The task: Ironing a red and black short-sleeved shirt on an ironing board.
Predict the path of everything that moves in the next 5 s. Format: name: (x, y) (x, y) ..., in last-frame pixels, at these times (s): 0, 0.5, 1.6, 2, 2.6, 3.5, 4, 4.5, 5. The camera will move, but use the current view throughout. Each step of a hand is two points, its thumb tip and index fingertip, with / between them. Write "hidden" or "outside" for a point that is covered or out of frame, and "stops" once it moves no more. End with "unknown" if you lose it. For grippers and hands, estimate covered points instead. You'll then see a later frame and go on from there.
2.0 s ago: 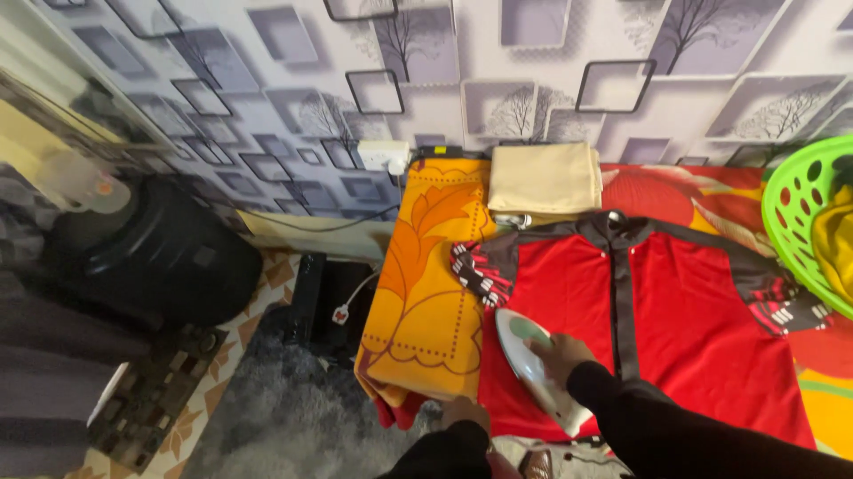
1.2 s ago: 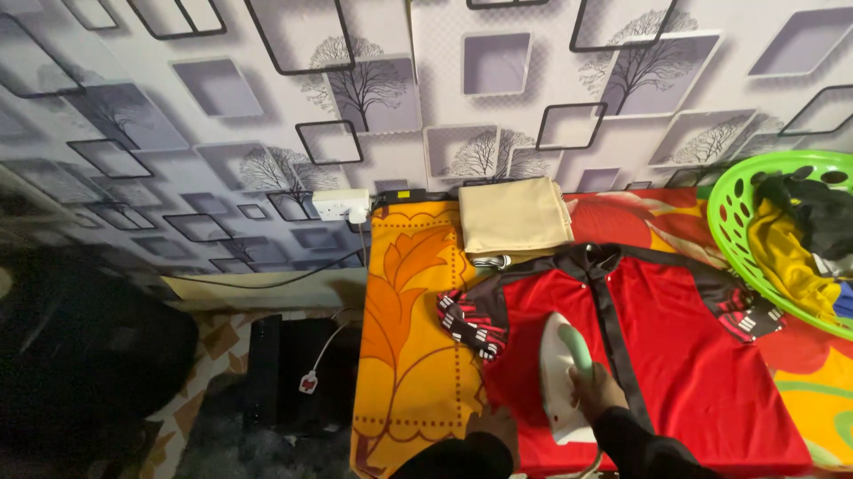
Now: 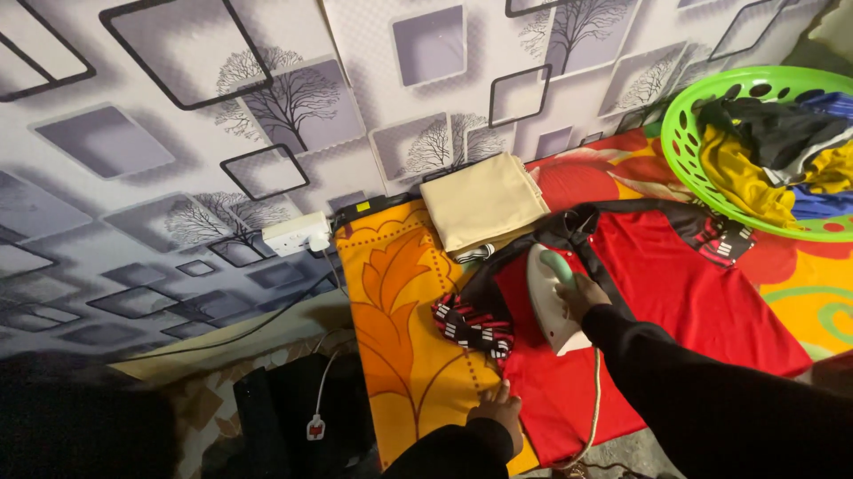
white and green clothes iron: (558, 297) (570, 331) (566, 314) (541, 302) (546, 308) (565, 355) (587, 388) (587, 321) (554, 297)
left hand: (512, 433)/(516, 400) (516, 432)/(515, 399) (519, 427)/(513, 397) (503, 409)/(502, 409) (502, 414)/(501, 412) (499, 415)/(498, 419) (504, 414)/(502, 415) (499, 421)/(494, 424) (503, 406)/(499, 409)
right hand: (559, 287)/(565, 289) (567, 327)/(573, 332) (568, 304)/(577, 312) (537, 292)/(545, 294) (545, 295)/(557, 298) (570, 350)/(580, 356) (595, 386)/(604, 393) (588, 312)/(596, 319) (552, 288)/(561, 292)

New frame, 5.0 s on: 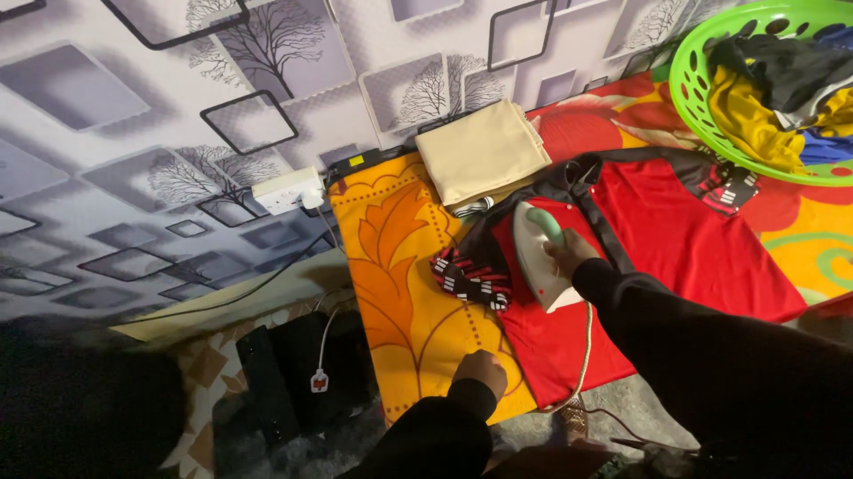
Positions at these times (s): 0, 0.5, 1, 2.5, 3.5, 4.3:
white and green clothes iron: (545, 254) (550, 250) (547, 248) (533, 311) (551, 360) (542, 341)
left hand: (496, 363)/(493, 366) (495, 363)/(494, 367) (494, 360)/(493, 365) (474, 294)/(475, 294) (474, 281)/(478, 281) (479, 293)/(474, 285)
right hand: (544, 246)/(552, 249) (547, 240)/(556, 244) (544, 237)/(557, 240) (534, 306)/(546, 312) (567, 380)/(564, 364) (546, 344)/(554, 341)

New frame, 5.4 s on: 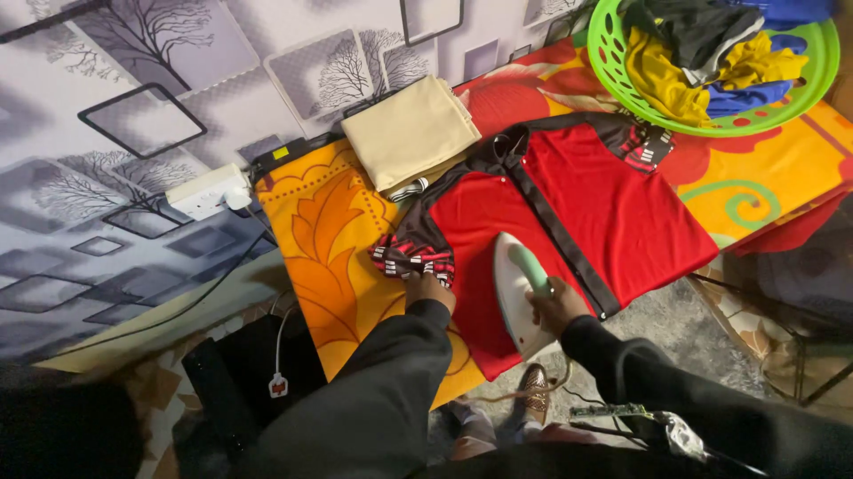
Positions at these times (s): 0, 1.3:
white and green clothes iron: (522, 293) (503, 228)
right hand: (529, 295)/(537, 299) (499, 223)/(506, 226)

